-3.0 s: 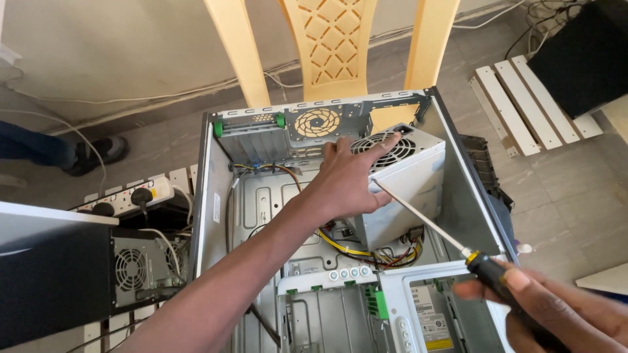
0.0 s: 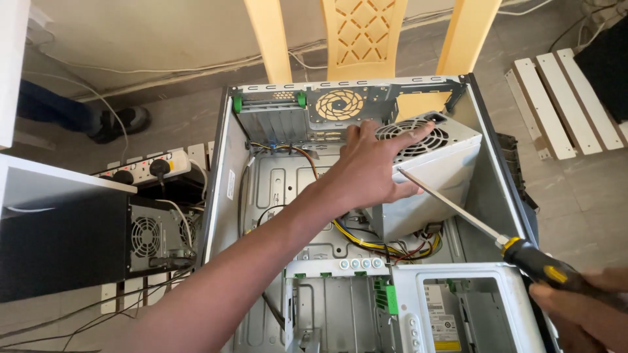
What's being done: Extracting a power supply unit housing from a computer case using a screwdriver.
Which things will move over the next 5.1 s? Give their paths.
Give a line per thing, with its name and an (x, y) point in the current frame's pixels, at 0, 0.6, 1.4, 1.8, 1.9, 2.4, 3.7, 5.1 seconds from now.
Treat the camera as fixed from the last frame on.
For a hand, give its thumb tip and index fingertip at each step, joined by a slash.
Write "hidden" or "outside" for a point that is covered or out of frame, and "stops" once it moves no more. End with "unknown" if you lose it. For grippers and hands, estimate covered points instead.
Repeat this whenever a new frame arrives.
black and yellow screwdriver: hidden (490, 248) (490, 253) (483, 254) (488, 261) (487, 254) (472, 257) (549, 111)
grey metal power supply unit: (422, 176) (425, 174) (433, 171) (432, 174) (433, 173) (434, 172) (453, 177) (462, 188)
left hand: (424, 192)/(432, 124) (425, 189)/(433, 121) (432, 191)/(438, 120) (432, 192)/(439, 123) (432, 191)/(439, 122) (433, 190)/(437, 122) (408, 170)/(421, 168) (437, 118)/(412, 135)

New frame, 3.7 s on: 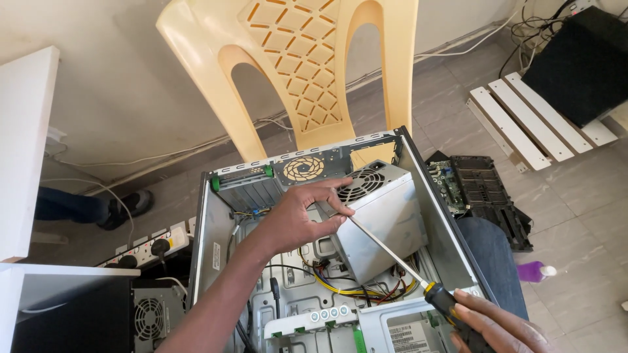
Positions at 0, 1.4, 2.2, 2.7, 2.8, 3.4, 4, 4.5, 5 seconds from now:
black and yellow screwdriver: (426, 285) (433, 157) (440, 181) (492, 279) (500, 296) (496, 287) (485, 281) (484, 277) (482, 276)
grey metal power supply unit: (378, 220) (389, 228) (389, 236) (379, 241) (378, 238) (375, 234) stops
left hand: (342, 220)/(350, 217) (358, 174)/(346, 189) (399, 154)/(403, 176) (390, 156)/(389, 181) (388, 155)/(387, 179) (390, 156)/(388, 182) (402, 166)/(400, 185) (401, 162)/(396, 182) (402, 164)/(396, 182)
right hand: (455, 339)/(455, 302) (455, 181)/(430, 183) (456, 212)/(439, 211) unknown

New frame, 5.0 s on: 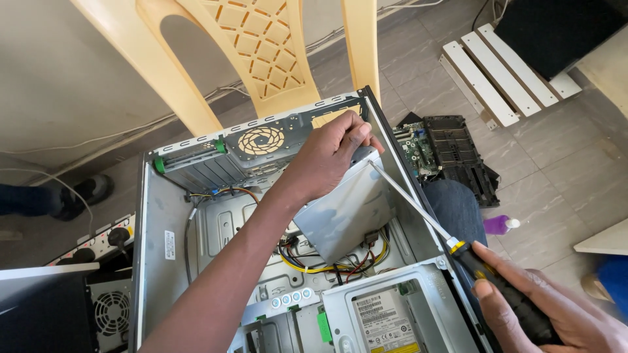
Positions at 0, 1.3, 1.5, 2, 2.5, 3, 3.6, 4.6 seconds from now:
black and yellow screwdriver: (453, 243) (455, 198) (484, 226) (495, 226) (461, 213) (461, 192) (474, 229) (445, 205)
left hand: (365, 124)/(361, 146) (371, 113)/(369, 142) (371, 111)/(365, 141) (353, 144)/(361, 146) (356, 131)/(355, 138) (353, 135)/(349, 142) (360, 128)/(360, 144) (358, 141)/(357, 159)
right hand: (477, 276)/(475, 241) (498, 226)/(462, 197) (521, 248)/(504, 220) (558, 238)/(501, 240) (476, 241)/(477, 227) (506, 218)/(463, 183) (528, 237)/(479, 252) (504, 243)/(448, 209)

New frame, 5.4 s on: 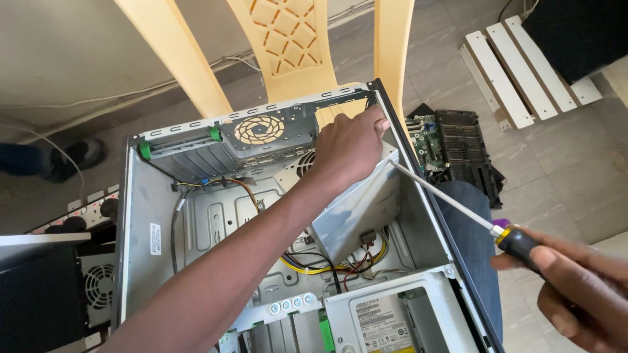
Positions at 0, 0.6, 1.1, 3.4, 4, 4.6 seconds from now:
black and yellow screwdriver: (498, 232) (497, 226) (487, 220) (495, 217) (482, 223) (485, 215)
left hand: (374, 124)/(371, 139) (367, 122)/(369, 141) (363, 120)/(365, 141) (385, 153)/(382, 144) (383, 149)/(386, 141) (387, 141)/(387, 139)
right hand: (535, 253)/(505, 235) (548, 230)/(535, 208) (521, 260)/(537, 222) (551, 217)/(558, 253) (558, 255)/(570, 205) (534, 250)/(558, 210)

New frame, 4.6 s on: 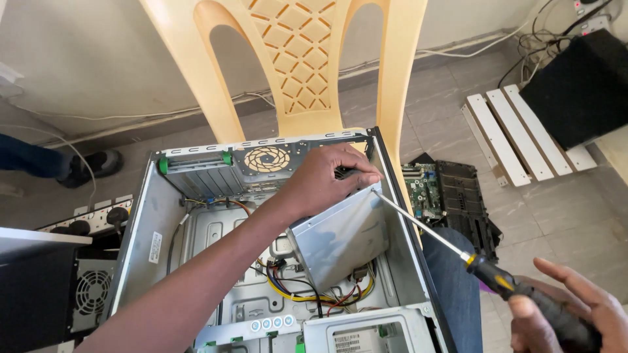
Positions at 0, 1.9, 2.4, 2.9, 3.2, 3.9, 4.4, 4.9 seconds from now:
black and yellow screwdriver: (467, 258) hidden (418, 170) (401, 169) (399, 172) (405, 179) (409, 178) (411, 178)
grey metal power supply unit: (339, 231) (345, 231) (335, 229) (322, 227) (321, 228) (319, 229) (320, 223) (323, 228)
left hand: (379, 178)/(380, 177) (359, 167)/(364, 168) (316, 145)/(323, 148) (234, 187)/(227, 193) (233, 187)/(225, 203) (262, 186)/(263, 178) (307, 255)/(259, 223) (302, 227)/(299, 190)

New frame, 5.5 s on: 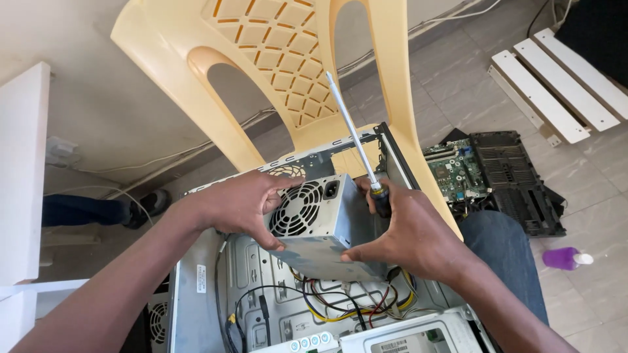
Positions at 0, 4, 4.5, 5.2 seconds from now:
black and yellow screwdriver: (376, 186) (370, 201) (281, 239) (282, 218)
grey metal power supply unit: (326, 229) (336, 248) stops
left hand: (280, 251)/(302, 185) (357, 299)/(357, 207) (356, 293)/(361, 207) (360, 293)/(359, 206)
right hand: (344, 259)/(374, 216) (376, 177)/(398, 143) (278, 188)/(317, 186) (293, 199)/(345, 141)

